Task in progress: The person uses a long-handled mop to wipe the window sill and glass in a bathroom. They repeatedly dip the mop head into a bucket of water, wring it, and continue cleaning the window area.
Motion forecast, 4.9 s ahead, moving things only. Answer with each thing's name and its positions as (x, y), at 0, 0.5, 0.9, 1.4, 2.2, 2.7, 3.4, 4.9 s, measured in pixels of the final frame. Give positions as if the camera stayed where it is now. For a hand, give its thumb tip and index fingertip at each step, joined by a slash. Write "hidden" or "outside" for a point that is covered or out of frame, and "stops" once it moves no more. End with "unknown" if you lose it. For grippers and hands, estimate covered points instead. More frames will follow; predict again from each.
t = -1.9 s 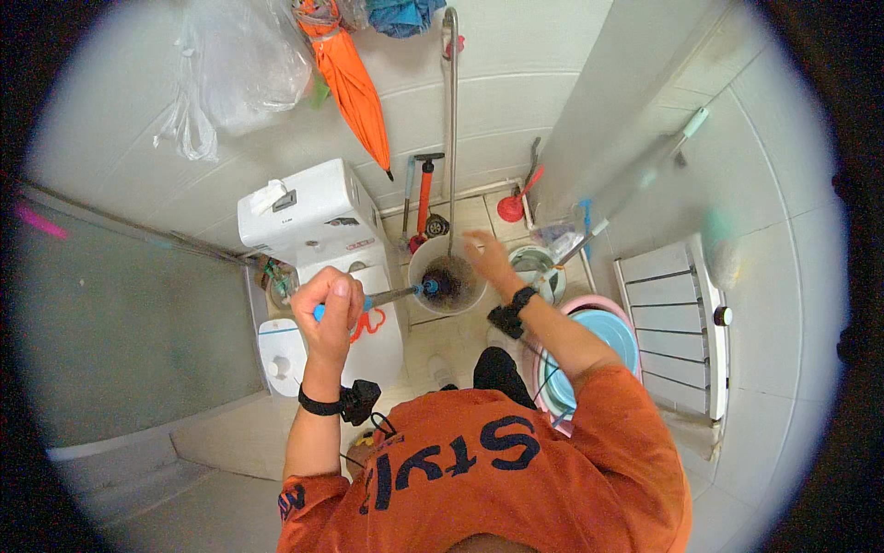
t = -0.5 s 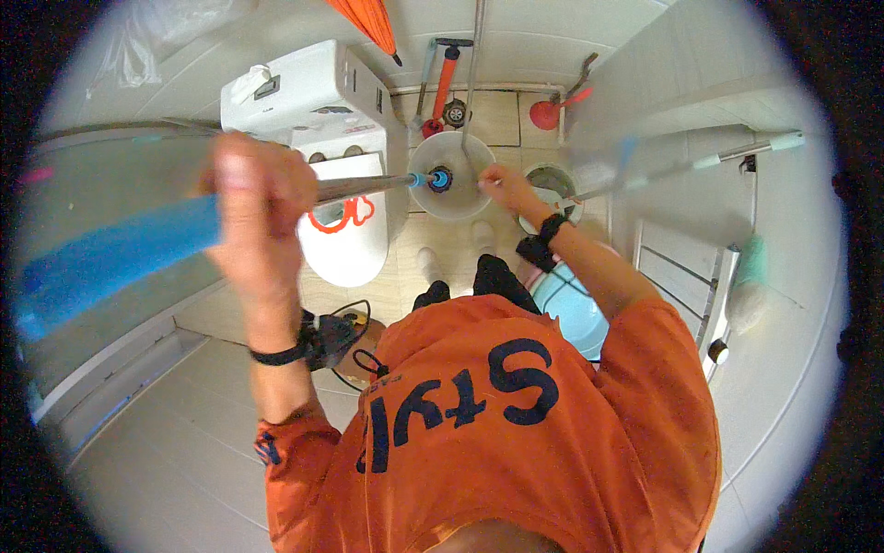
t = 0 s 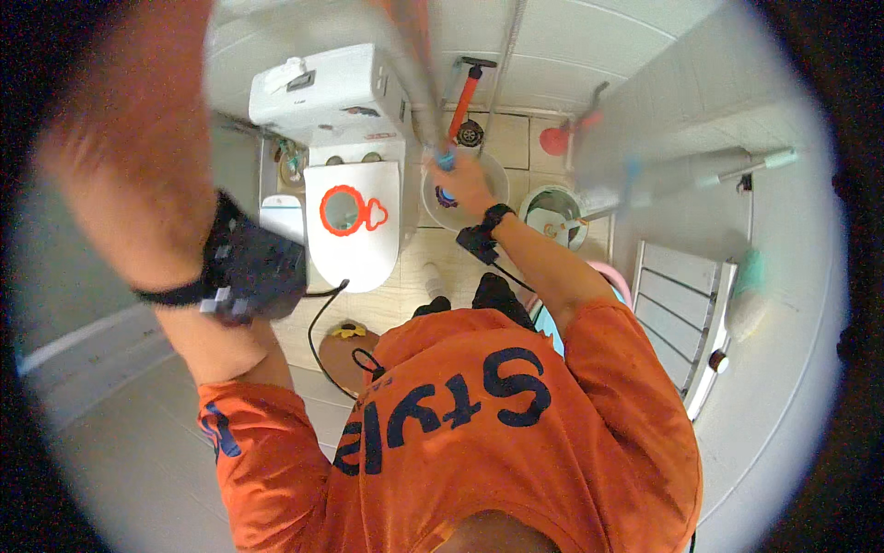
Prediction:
long-handled mop with blue grips and purple head: (425, 97) (576, 212) (619, 273) (547, 259) (545, 284) (504, 261) (502, 268) (502, 272)
right hand: (428, 167)/(438, 162) (549, 189)/(544, 188) (585, 236)/(577, 235) (533, 225)/(528, 228) (488, 187)/(489, 199) (472, 193)/(466, 206) (475, 195)/(468, 207) (459, 204)/(464, 214)

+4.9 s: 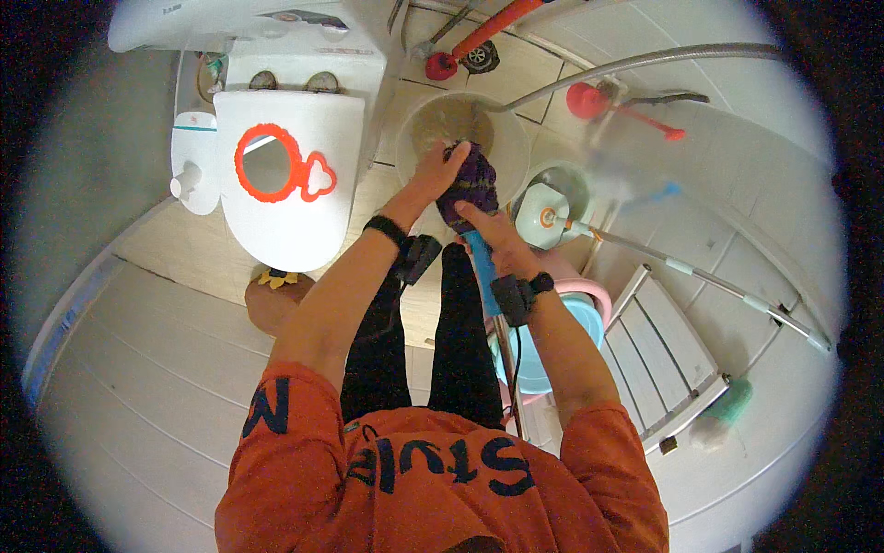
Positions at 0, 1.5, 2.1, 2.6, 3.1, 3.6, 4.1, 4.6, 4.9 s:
long-handled mop with blue grips and purple head: (497, 325) (684, 525) hidden hidden outside outside outside hidden hidden
left hand: (473, 153)/(459, 144) (542, 304)/(522, 262) unknown
right hand: (459, 205)/(459, 212) (711, 512)/(693, 507) outside/(625, 540) (573, 547)/(587, 547) unknown

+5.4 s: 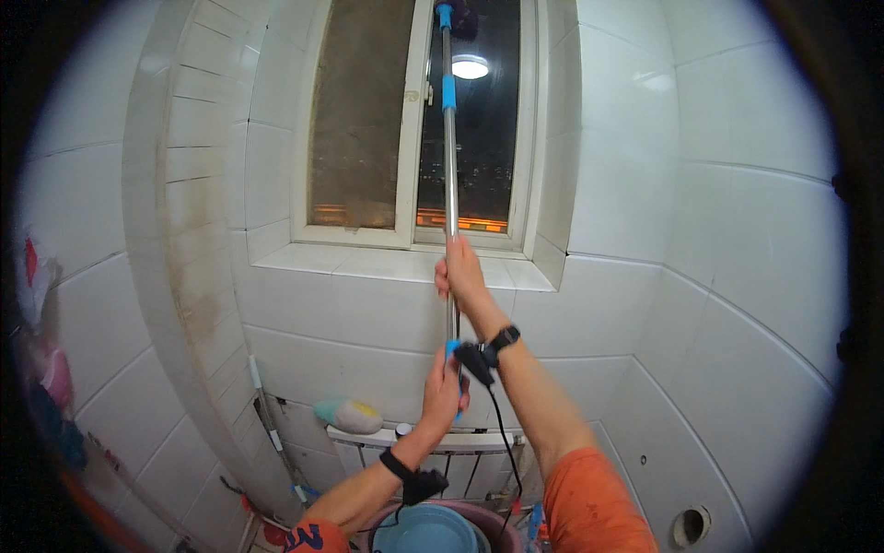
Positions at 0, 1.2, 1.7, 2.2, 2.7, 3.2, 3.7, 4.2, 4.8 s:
long-handled mop with blue grips and purple head: (449, 97) (476, 167) (474, 96) (436, 260) (460, 188) (445, 102) (424, 213) (426, 235) (409, 256)
left hand: (452, 356)/(465, 352) (413, 421)/(411, 413) (445, 362)/(450, 362) (370, 496)/(370, 493) (393, 451)/(404, 448) (413, 383)/(415, 387) (396, 474)/(387, 473) (382, 487)/(378, 489) (374, 516)/(371, 520)
right hand: (451, 237)/(445, 247) (446, 261)/(448, 271) (468, 169)/(459, 185) (401, 367)/(392, 373) (433, 291)/(420, 300) (431, 187)/(424, 193) (407, 321)/(397, 324) (400, 345)/(394, 344) (386, 371)/(377, 374)

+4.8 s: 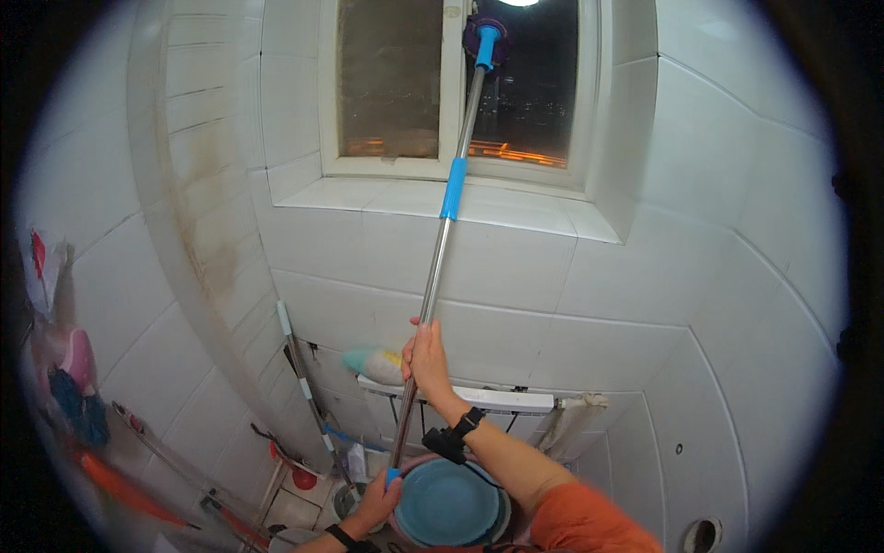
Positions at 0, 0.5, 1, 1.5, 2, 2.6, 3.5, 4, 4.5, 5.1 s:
long-handled mop with blue grips and purple head: (453, 189) (433, 252) (488, 180) (484, 156) (450, 241) (529, 143) (546, 48) (547, 5) (442, 194) (411, 292)
left hand: (396, 481)/(393, 484) (357, 519)/(352, 512) (382, 465)/(377, 467) (370, 472)/(365, 476) (352, 510)/(353, 497) (397, 439)/(392, 453) (417, 359)/(407, 359) (442, 276)/(431, 280) (344, 482)/(340, 483) outside
right hand: (421, 326)/(411, 327) (387, 383)/(379, 384) (432, 308)/(426, 314) (426, 293)/(417, 295) (393, 368)/(388, 372) (474, 264)/(458, 270) (498, 162)/(486, 161) (496, 105)/(497, 114) (417, 229)/(415, 239) (386, 331)/(380, 336)

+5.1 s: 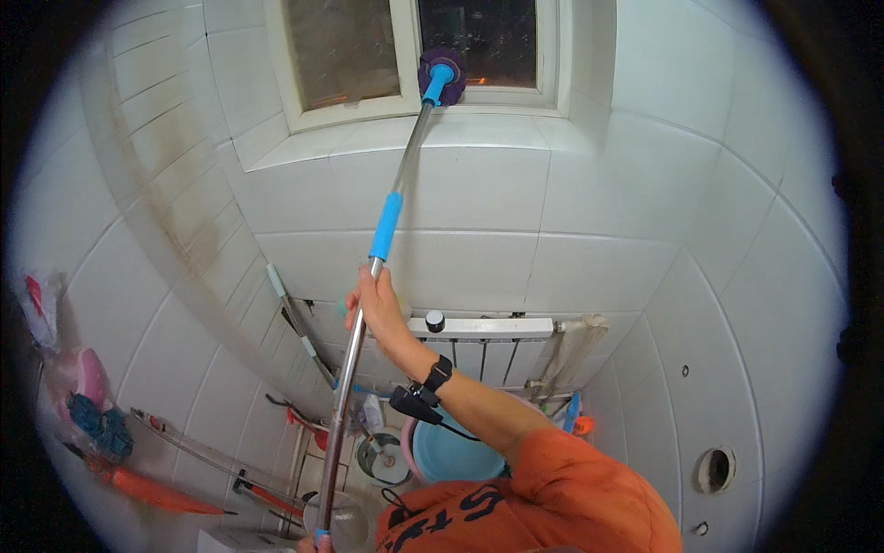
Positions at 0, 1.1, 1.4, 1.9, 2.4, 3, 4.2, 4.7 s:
long-handled mop with blue grips and purple head: (385, 227) (395, 211) (332, 235) (291, 261) (426, 214) (313, 256) (217, 299) (342, 278)
left hand: (324, 536)/(324, 543) (228, 521)/(209, 508) outside outside (163, 481)/(149, 480) outside outside outside
right hand: (363, 269)/(360, 276) (365, 228)/(357, 241) (305, 255)/(299, 270) (309, 224)/(294, 234) (457, 183)/(442, 193) (320, 225)/(310, 238) (217, 269)/(213, 281) (362, 247)/(341, 259)

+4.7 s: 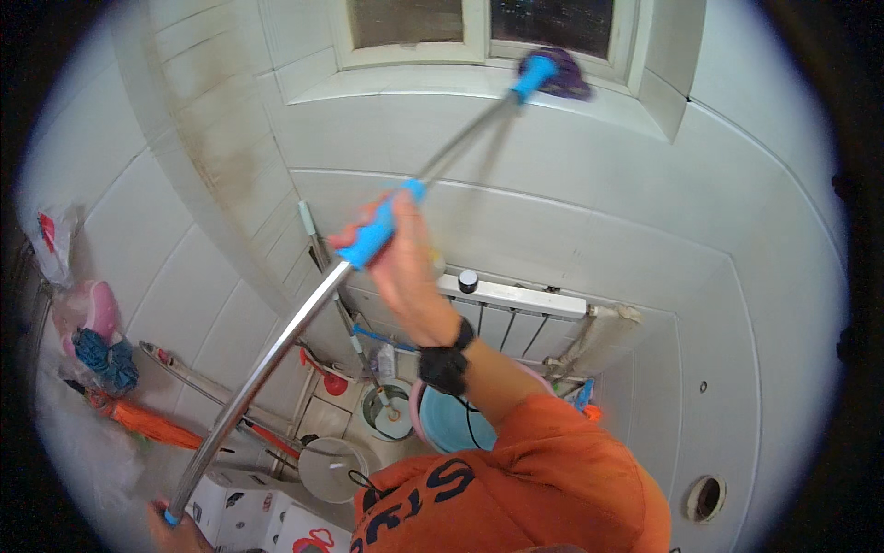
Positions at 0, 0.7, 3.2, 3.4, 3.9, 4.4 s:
long-handled mop with blue grips and purple head: (380, 225) (259, 344) (520, 179) (547, 142) (426, 255) (438, 203)
left hand: (162, 497)/(162, 507) outside (103, 487)/(116, 507) (105, 455)/(118, 482) (117, 463)/(120, 477) (246, 482)/(230, 471)
right hand: (408, 194)/(383, 204) (261, 320)/(251, 328) (548, 145)/(516, 149) (556, 99)/(540, 105) (531, 165)/(498, 190) (511, 151)/(481, 154)

